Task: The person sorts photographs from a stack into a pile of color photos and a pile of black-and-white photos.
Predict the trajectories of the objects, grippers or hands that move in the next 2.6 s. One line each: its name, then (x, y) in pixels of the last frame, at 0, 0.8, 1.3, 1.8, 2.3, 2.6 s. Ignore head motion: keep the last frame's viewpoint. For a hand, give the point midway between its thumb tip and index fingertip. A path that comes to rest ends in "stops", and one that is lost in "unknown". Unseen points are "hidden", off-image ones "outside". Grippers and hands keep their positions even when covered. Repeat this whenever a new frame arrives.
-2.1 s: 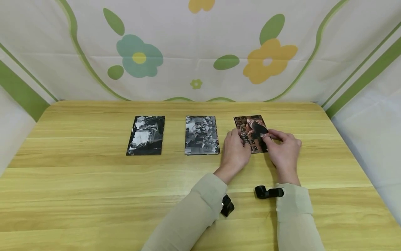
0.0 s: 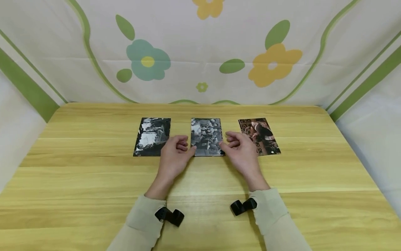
left hand: (191, 144) (193, 144) (194, 144) (194, 142) (191, 140) (190, 135)
right hand: (223, 139) (219, 140) (218, 141) (218, 140) (217, 138) (218, 133)

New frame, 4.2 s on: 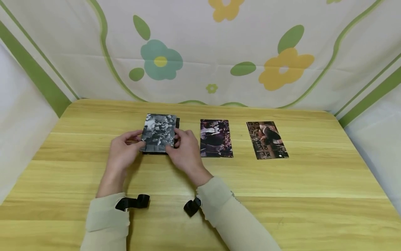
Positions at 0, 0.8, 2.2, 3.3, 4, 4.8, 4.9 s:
purple-toned color photo: (216, 138) (216, 138) (216, 138) (221, 138) (221, 134) (225, 129) (231, 127)
left hand: (143, 137) (146, 139) (201, 141) (204, 142) (204, 138) (208, 130) (214, 129)
right hand: (169, 137) (172, 141) (234, 135) (227, 141) (228, 137) (235, 130) (240, 130)

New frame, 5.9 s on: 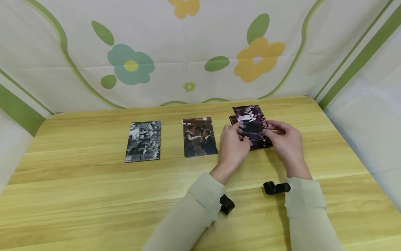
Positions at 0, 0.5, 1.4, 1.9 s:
left hand: (244, 129) (240, 139) (220, 129) (188, 131)
right hand: (267, 125) (263, 131) (257, 122) (230, 125)

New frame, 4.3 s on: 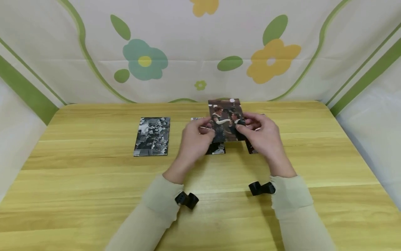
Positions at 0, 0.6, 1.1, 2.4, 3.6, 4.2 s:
dark brown color photo of two people: (227, 120) (259, 122) (257, 132) stops
black-and-white couple portrait photo: (211, 143) (211, 143) (211, 143) (211, 143) (206, 136) (204, 129)
left hand: (213, 125) (247, 127) (248, 136) (211, 131) (194, 137) (191, 131)
right hand: (241, 118) (274, 119) (272, 130) (243, 125) (217, 136) (218, 129)

